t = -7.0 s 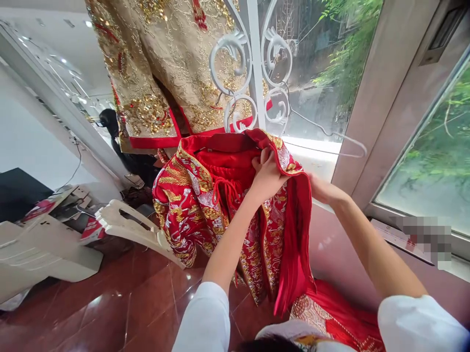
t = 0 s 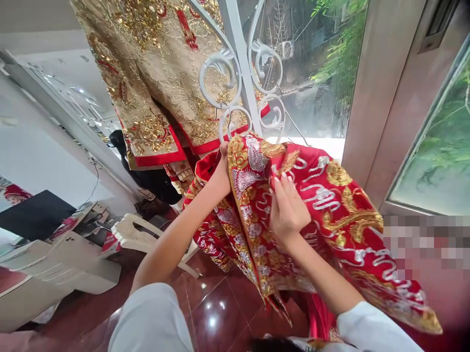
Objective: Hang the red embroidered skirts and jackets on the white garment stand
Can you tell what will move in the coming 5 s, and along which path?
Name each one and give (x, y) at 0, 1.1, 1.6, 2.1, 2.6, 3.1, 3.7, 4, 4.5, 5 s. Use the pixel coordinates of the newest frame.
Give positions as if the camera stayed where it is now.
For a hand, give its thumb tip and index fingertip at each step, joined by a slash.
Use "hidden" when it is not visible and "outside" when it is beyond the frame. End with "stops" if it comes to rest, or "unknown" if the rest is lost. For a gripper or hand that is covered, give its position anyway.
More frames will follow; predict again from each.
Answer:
red embroidered jacket: (275, 215) (262, 217) (256, 224) (260, 220) (262, 196) (255, 196) (257, 203) (256, 205) (254, 208) (255, 202)
left hand: (252, 154)/(252, 156) (230, 192)/(222, 181) (212, 171)/(204, 159) (247, 178)/(222, 163) (269, 298)/(266, 297) (283, 294)/(287, 292) (297, 307)/(290, 300) (296, 295)/(287, 291) (266, 283)/(268, 281) (267, 290)/(269, 292)
right hand: (277, 190)/(269, 174) (310, 176)/(316, 167) (263, 171)/(263, 150) (270, 183)/(268, 158) (312, 257)/(320, 247) (300, 281)/(304, 281) (297, 285)/(299, 281) (300, 272)/(303, 276) (289, 275)/(293, 276) (294, 280)/(297, 279)

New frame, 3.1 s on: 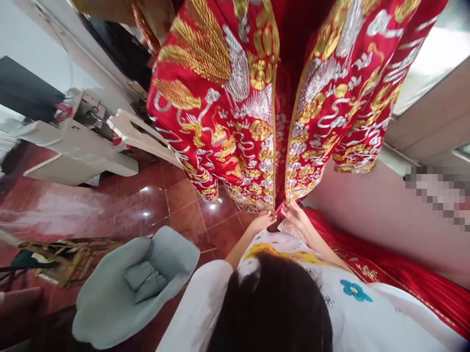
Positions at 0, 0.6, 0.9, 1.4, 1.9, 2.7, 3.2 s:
red embroidered jacket: (272, 112) (272, 123) (270, 125) (266, 128) (270, 120) stops
left hand: (270, 208)/(273, 207) (279, 218)/(275, 213) (281, 211)/(274, 207) (258, 199)/(261, 198) (257, 203)/(259, 205) (278, 201)/(284, 203) (278, 202)/(278, 203)
right hand: (289, 204)/(293, 204) (287, 206)/(289, 203) (293, 198)/(294, 201) (282, 198)/(285, 199) (285, 202)/(288, 202) (284, 207)/(287, 206) (281, 210)/(284, 212)

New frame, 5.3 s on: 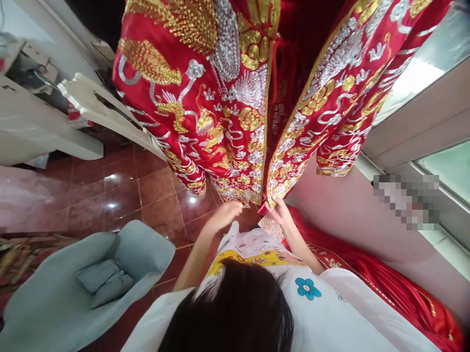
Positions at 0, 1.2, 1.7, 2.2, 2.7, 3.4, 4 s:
red embroidered jacket: (257, 108) (258, 111) (257, 108) (256, 112) (257, 116) (253, 118) (255, 119)

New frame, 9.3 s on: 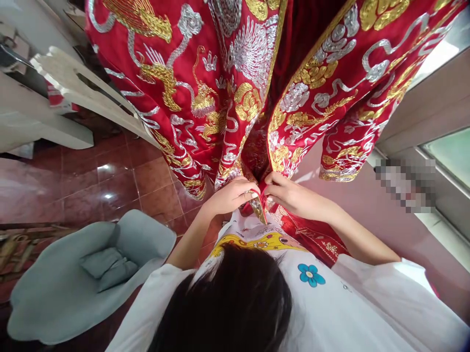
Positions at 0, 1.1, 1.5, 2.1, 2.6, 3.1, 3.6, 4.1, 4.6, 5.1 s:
red embroidered jacket: (253, 98) (259, 84) (259, 92) (260, 97) (258, 93) (258, 89) (259, 85) (256, 87) (256, 84) (259, 89)
left hand: (258, 193)/(258, 199) (282, 186)/(265, 198) (278, 187)/(263, 198) (271, 187)/(269, 187) (267, 186)/(264, 187) (268, 191)/(263, 193) (267, 189)/(265, 187) (268, 196)/(261, 192) (263, 195)/(263, 199) (264, 201)/(263, 206)
right hand: (271, 196)/(267, 202) (289, 189)/(263, 193) (281, 189)/(278, 172) (281, 191)/(286, 172) (277, 189)/(286, 170) (276, 188)/(286, 169) (275, 185)/(280, 170) (272, 186)/(277, 176) (276, 192)/(275, 191) (262, 198)/(264, 204)

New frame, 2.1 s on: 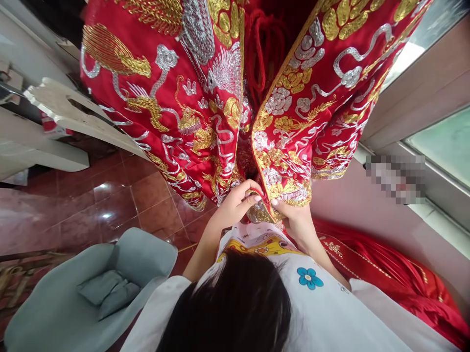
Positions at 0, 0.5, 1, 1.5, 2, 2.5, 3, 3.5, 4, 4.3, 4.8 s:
red embroidered jacket: (242, 112) (240, 109) (240, 105) (241, 101) (239, 103) (239, 99) (243, 103) (245, 99) (249, 98) (251, 93) (253, 112)
left hand: (262, 195)/(261, 196) (258, 195)/(256, 195) (261, 199)/(256, 201) (260, 197)/(258, 195) (263, 204)/(255, 200) (258, 202)/(258, 206) (260, 208)/(260, 213) (260, 203)/(264, 209) (262, 195)/(264, 195) unknown
right hand: (272, 199)/(276, 179) (268, 197)/(276, 176) (267, 196)/(276, 175) (266, 193)/(271, 177) (264, 193)/(269, 183) (270, 198)/(270, 197) (257, 205)/(260, 211) (260, 198)/(262, 205) (255, 182)/(256, 190) (253, 161)/(253, 171) (266, 55)/(263, 82)

